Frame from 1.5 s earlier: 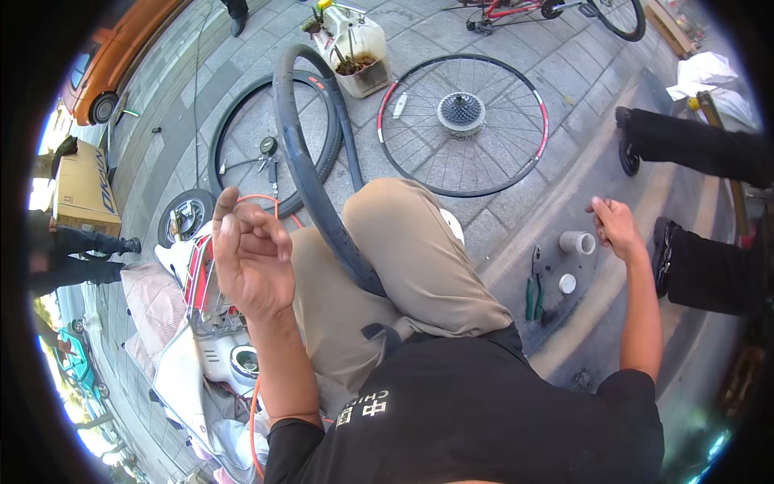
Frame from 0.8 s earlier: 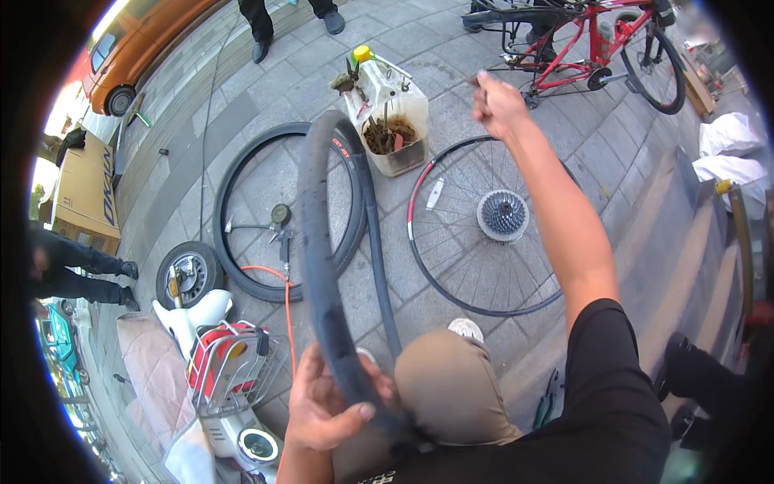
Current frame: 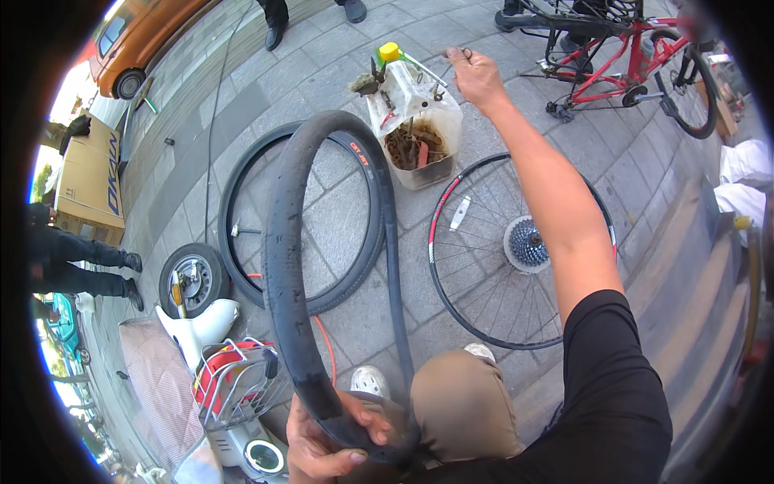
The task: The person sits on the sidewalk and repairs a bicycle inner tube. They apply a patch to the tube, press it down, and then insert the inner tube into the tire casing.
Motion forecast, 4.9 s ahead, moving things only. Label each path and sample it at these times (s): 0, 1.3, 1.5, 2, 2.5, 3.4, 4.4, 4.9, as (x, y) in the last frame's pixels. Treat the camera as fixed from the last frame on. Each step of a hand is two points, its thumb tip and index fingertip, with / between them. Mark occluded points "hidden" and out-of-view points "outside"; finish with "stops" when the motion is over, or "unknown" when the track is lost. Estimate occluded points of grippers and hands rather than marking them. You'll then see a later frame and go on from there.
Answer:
black bicycle inner tube: (285, 278) (326, 381) (351, 441) outside outside stops
small tire patch on clear film: (464, 54) (449, 105) (470, 188) outside outside outside outside outside
left hand: (362, 454)/(321, 368) (377, 481)/(339, 391) outside/(350, 399) outside outside outside outside outside
right hand: (449, 48)/(444, 58) (444, 88)/(448, 106) (472, 165)/(461, 185) outside outside outside outside outside

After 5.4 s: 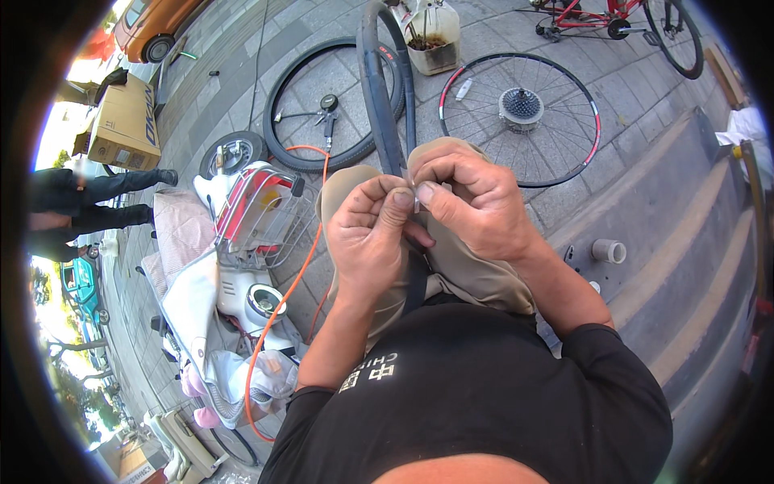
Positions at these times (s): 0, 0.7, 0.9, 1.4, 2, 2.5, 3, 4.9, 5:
small tire patch on clear film: (414, 194) (403, 178) (397, 176) (396, 174) (392, 171) (381, 181) (385, 182) (380, 191) (378, 189)
silver foil patch backing: hidden hidden hidden (394, 173) (392, 171) (380, 180) (382, 181) (378, 191) (377, 190)
left hand: (399, 193)/(406, 186) (390, 190)/(398, 183) (387, 189)/(390, 179) (389, 191)/(383, 177) (385, 189)/(379, 169) (377, 191)/(387, 172) (383, 188)/(384, 180) (372, 192)/(384, 182) (367, 192)/(379, 187)
right hand: (426, 193)/(420, 186) (423, 192)/(413, 184) (421, 196)/(413, 188) (413, 196)/(412, 186) (411, 181)/(397, 156) (407, 190)/(389, 167) (409, 200)/(394, 182) (395, 201)/(396, 192) (399, 198)/(399, 190)

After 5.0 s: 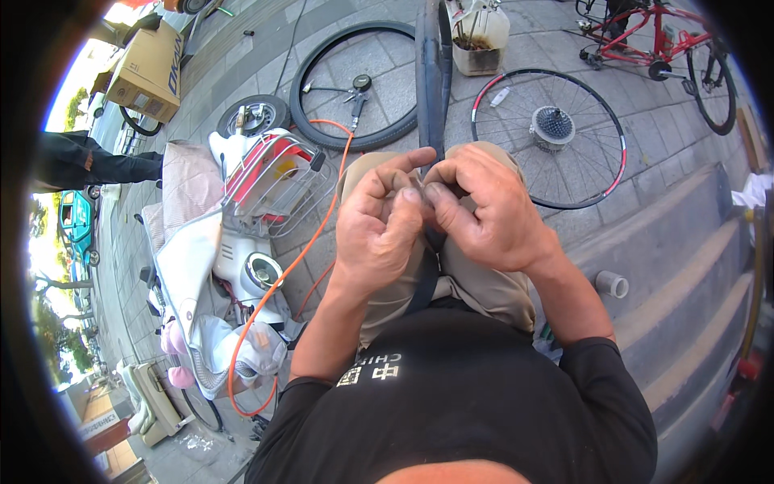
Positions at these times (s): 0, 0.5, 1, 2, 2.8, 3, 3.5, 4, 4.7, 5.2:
small tire patch on clear film: (418, 181) (427, 172) (412, 176) (409, 173) (384, 162) (383, 148) (381, 126) (330, 198) (347, 215) (367, 224)
silver foil patch backing: (417, 181) (426, 172) (411, 177) (407, 175) (382, 167) (365, 152) hidden hidden hidden hidden
left hand: (408, 182)/(418, 179) (431, 199)/(417, 179) (408, 191)/(402, 187) (401, 192)/(392, 180) (381, 181)/(377, 172) (360, 160)/(366, 156) (263, 178)/(255, 179) (297, 200)/(317, 202) (329, 198)/(344, 199) (353, 209)/(364, 209)
right hand: (438, 194)/(439, 186) (446, 182)/(448, 175) (427, 185)/(429, 175) (415, 175)/(415, 174) (396, 170)/(393, 167) (397, 143)/(390, 150) (401, 114)/(397, 122) (338, 186)/(345, 190) (346, 203)/(347, 203) (371, 208)/(376, 210)

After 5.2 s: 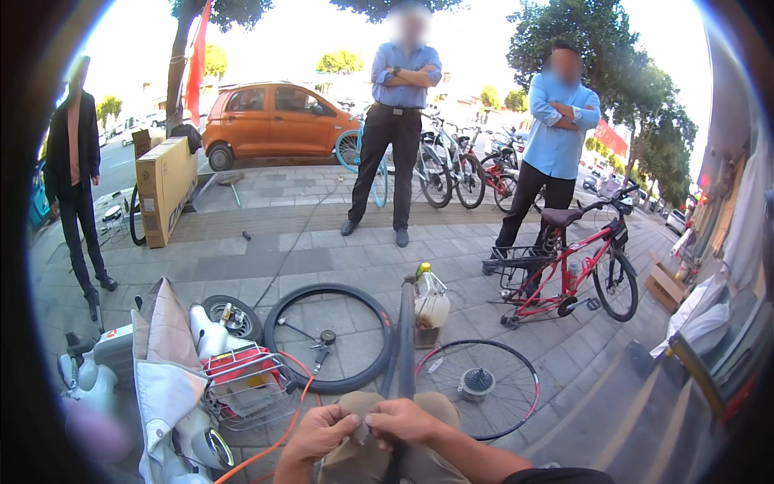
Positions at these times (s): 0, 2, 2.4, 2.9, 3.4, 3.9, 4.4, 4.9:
black bicycle inner tube: (406, 363) (406, 363) (417, 354) (358, 358) (355, 372) (363, 367) (366, 367) (370, 370)
small tire patch on clear film: (362, 431) (452, 394) (446, 386) (418, 341) (385, 376) (391, 377) (392, 372) (419, 350)
left hand: (358, 418)/(361, 421) (355, 329)/(357, 224) (421, 358)/(399, 321) (364, 371)/(355, 337) (372, 406)/(351, 370) (377, 400)/(360, 361) (378, 397)/(363, 359) (380, 398)/(367, 360)
right hand: (367, 420)/(366, 425) (463, 388)/(457, 391) (459, 383)/(450, 385) (429, 338)/(422, 343) (392, 373)/(390, 377) (400, 373)/(396, 378) (402, 369)/(398, 374) (427, 351)/(422, 356)

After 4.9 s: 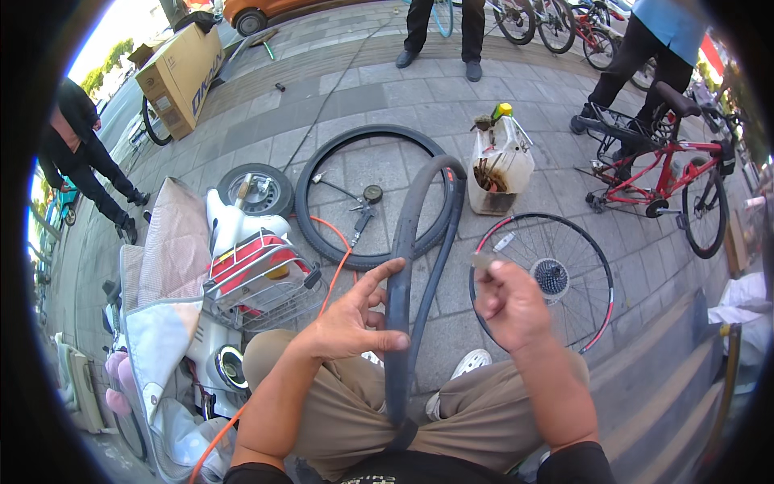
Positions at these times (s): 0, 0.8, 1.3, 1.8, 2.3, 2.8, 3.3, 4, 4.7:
small tire patch on clear film: (483, 260) (460, 273) (455, 277) (456, 276) (457, 276) (457, 275) (423, 298) (434, 281) (425, 285)
left hand: (404, 344)/(397, 266) (404, 336)/(392, 254) (404, 335)/(393, 254) (402, 332)/(391, 254) (406, 336)/(392, 251) (404, 333)/(392, 254) (408, 338)/(398, 255) stops
right hand: (495, 264)/(486, 271) (475, 277)/(468, 281) (470, 279)/(463, 283) (472, 274)/(464, 284) (472, 278)/(465, 282) (471, 278)/(464, 282) (431, 321)/(436, 306) (440, 304)/(447, 293) (433, 308)/(439, 296)

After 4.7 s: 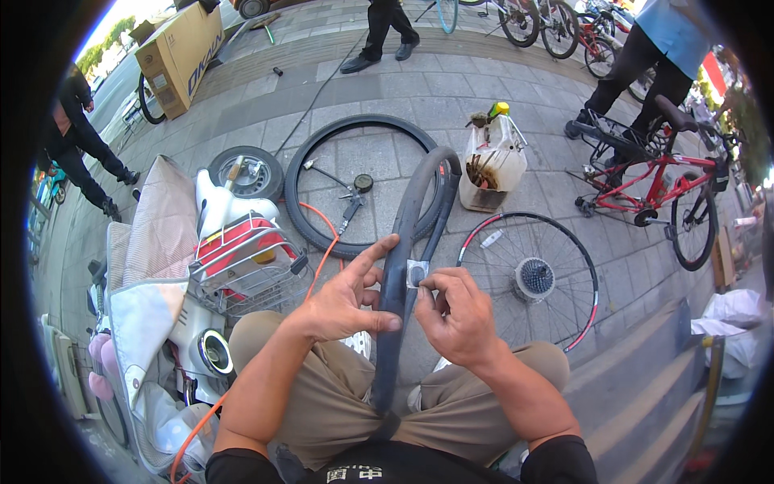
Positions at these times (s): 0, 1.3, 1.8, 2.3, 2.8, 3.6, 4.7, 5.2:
small tire patch on clear film: (416, 273) (427, 266) (410, 281) (413, 277) (408, 282) (406, 284) (404, 286) (401, 292)
left hand: (398, 328)/(392, 243) (394, 315)/(388, 237) (401, 322)/(396, 241) (400, 326)/(395, 243) (401, 332)/(398, 244) (402, 332)/(398, 244) (400, 334)/(399, 244) (397, 329)/(391, 272)
right hand: (423, 297)/(429, 285) (430, 288)/(439, 275) (419, 300)/(421, 291) (420, 301)/(424, 288) (420, 302)/(419, 295) (416, 305)/(416, 293) (415, 306)/(412, 296) (405, 288)/(398, 287)

